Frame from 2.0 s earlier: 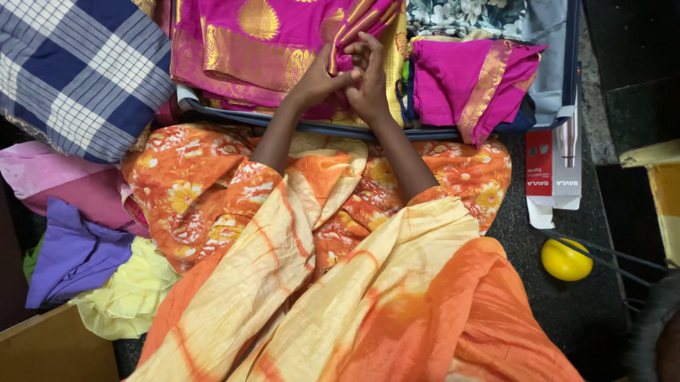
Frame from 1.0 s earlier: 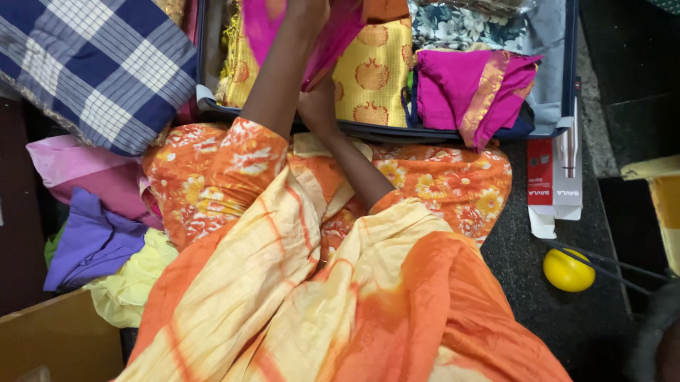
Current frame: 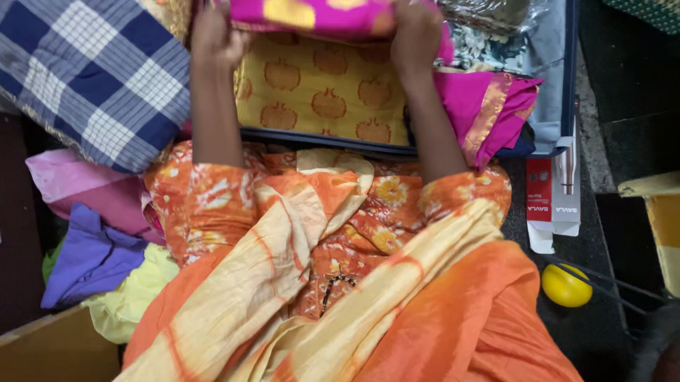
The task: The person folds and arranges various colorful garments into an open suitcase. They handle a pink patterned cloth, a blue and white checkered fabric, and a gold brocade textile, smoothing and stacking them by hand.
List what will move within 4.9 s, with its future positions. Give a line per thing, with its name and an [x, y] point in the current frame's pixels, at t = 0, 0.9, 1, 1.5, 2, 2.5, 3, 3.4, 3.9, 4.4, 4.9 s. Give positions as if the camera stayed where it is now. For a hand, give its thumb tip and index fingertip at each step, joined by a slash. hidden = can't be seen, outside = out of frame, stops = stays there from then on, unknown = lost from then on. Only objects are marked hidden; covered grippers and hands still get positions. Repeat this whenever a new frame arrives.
magenta saree with gold leaf motifs: [324, 15] [323, 79] [323, 79] [323, 79] [320, 75] stops
left hand: [243, 9]/[256, 11] [235, 41]/[227, 47] [281, 28]/[274, 29] [297, 57]/[280, 31] [250, 51]/[230, 47] [254, 44]/[229, 31] [318, 74]/[300, 37] [295, 55]/[269, 31] [301, 14]/[291, 3] [296, 13]/outside [274, 43]/[256, 12]

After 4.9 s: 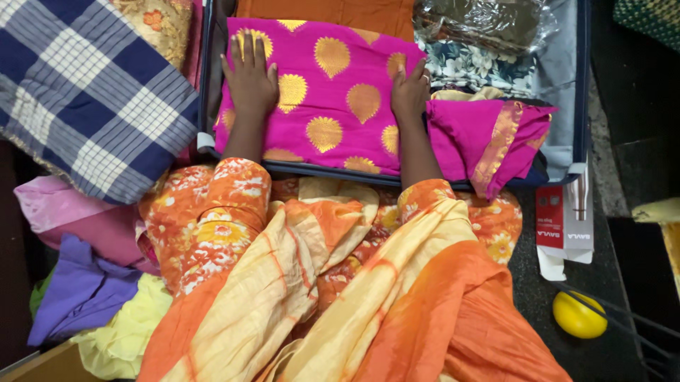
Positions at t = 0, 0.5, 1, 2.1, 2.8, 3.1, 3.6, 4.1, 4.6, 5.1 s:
left hand: [276, 67]/[258, 38] [311, 133]/[305, 119] [270, 135]/[268, 128] [268, 132]/[262, 125] [326, 132]/[330, 143] [327, 129]/[332, 141] [330, 141]/[330, 146] stops
right hand: [399, 71]/[426, 60] [324, 104]/[323, 96] [313, 152]/[304, 150] [354, 149]/[363, 149] [346, 137]/[353, 146] [348, 134]/[356, 147] [321, 112]/[319, 126] [343, 67]/[330, 69] [353, 70]/[362, 51] [320, 85]/[335, 57]

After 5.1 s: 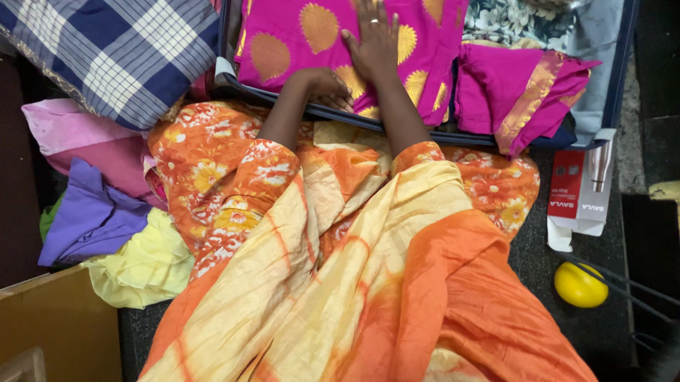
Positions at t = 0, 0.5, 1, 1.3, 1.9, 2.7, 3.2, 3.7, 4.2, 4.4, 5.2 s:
left hand: [349, 93]/[349, 103] [346, 66]/[344, 77] [355, 71]/[328, 5] [356, 79]/[326, 7] [354, 79]/[315, 16] [355, 78]/[314, 16] [355, 79]/[313, 18] [353, 79]/[312, 17] [351, 78]/[311, 15] stops
right hand: [342, 30]/outside [410, 15]/outside [352, 18]/[345, 11] [367, 8]/outside [340, 46]/outside [328, 58]/outside [367, 20]/outside [357, 46]/[342, 46] [359, 41]/[342, 20] [360, 39]/[343, 16] [358, 43]/outside

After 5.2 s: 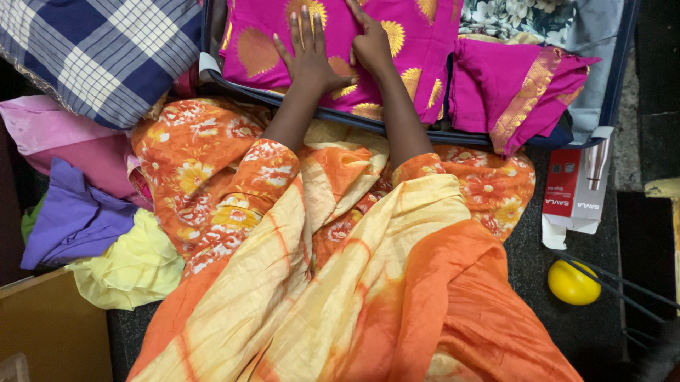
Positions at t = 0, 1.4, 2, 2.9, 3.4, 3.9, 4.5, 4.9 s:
blue and white checkered fabric: [96, 40] [96, 40] [96, 40] [96, 40] [96, 40] [96, 40] [96, 40] [96, 57]
left hand: [352, 82]/[315, 14] [357, 83]/[350, 19] [352, 48]/[345, 11] [347, 63]/outside [343, 63]/outside [333, 85]/[319, 50] [120, 97]/[168, 75] [139, 90]/[169, 78]
right hand: [359, 47]/outside [372, 38]/outside [368, 33]/[360, 13] [378, 11]/outside [353, 28]/[381, 3] [331, 56]/[337, 24] [222, 20]/[198, 5] [186, 57]/[176, 34]

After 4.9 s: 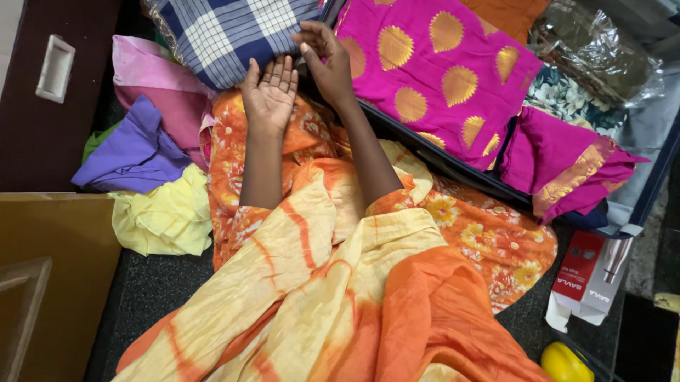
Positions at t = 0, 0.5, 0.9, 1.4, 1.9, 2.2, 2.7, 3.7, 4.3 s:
blue and white checkered fabric: [232, 23] [238, 22] [239, 23] [300, 26] [312, 35] [327, 39] [434, 80] [396, 90] [389, 86]
left hand: [249, 61]/[273, 59] [222, 61]/[232, 59] [192, 53]/[204, 53] [370, 73]/[372, 71] [412, 91]/[427, 77] [445, 100]/[469, 79] [408, 96]/[405, 74] [317, 70]/[297, 49] [316, 72]/[316, 74]
right hand: [304, 47]/[304, 26] [310, 50]/[308, 29] [309, 50]/[307, 30] [339, 53]/[345, 37] [374, 73]/[389, 62] [426, 74]/[420, 66] [559, 108]/[546, 80] [469, 103]/[473, 99] [426, 94]/[440, 102]

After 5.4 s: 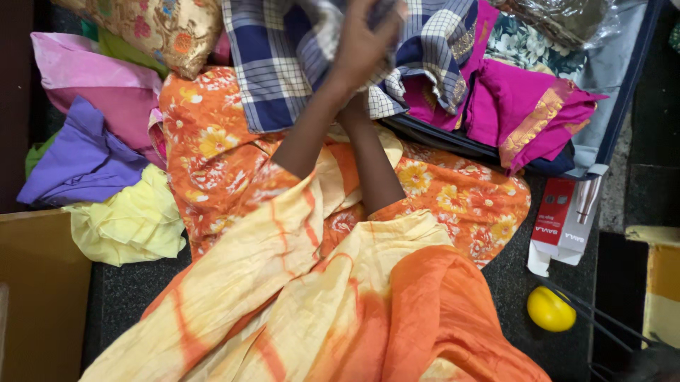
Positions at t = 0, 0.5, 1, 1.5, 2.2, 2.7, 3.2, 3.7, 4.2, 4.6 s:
blue and white checkered fabric: [340, 55] [349, 56] [350, 59] [348, 50] [361, 54] [353, 51] [335, 47] [273, 39] [262, 42] [264, 42]
left hand: [392, 14]/outside [358, 30]/[365, 24] [340, 39]/[319, 16] [343, 39]/[316, 15] [345, 47]/[328, 33] [257, 32]/[224, 16] outside outside [383, 91]/[356, 18] [307, 18]/[320, 12]
right hand: [321, 71]/[331, 49] [325, 73]/[339, 55] [439, 56]/[433, 52] [363, 42]/[369, 27] [510, 46]/[511, 49] [474, 76]/[493, 61] [384, 69]/[409, 49] [381, 68]/[384, 51] [384, 33]/[385, 30] [328, 64]/[314, 49]

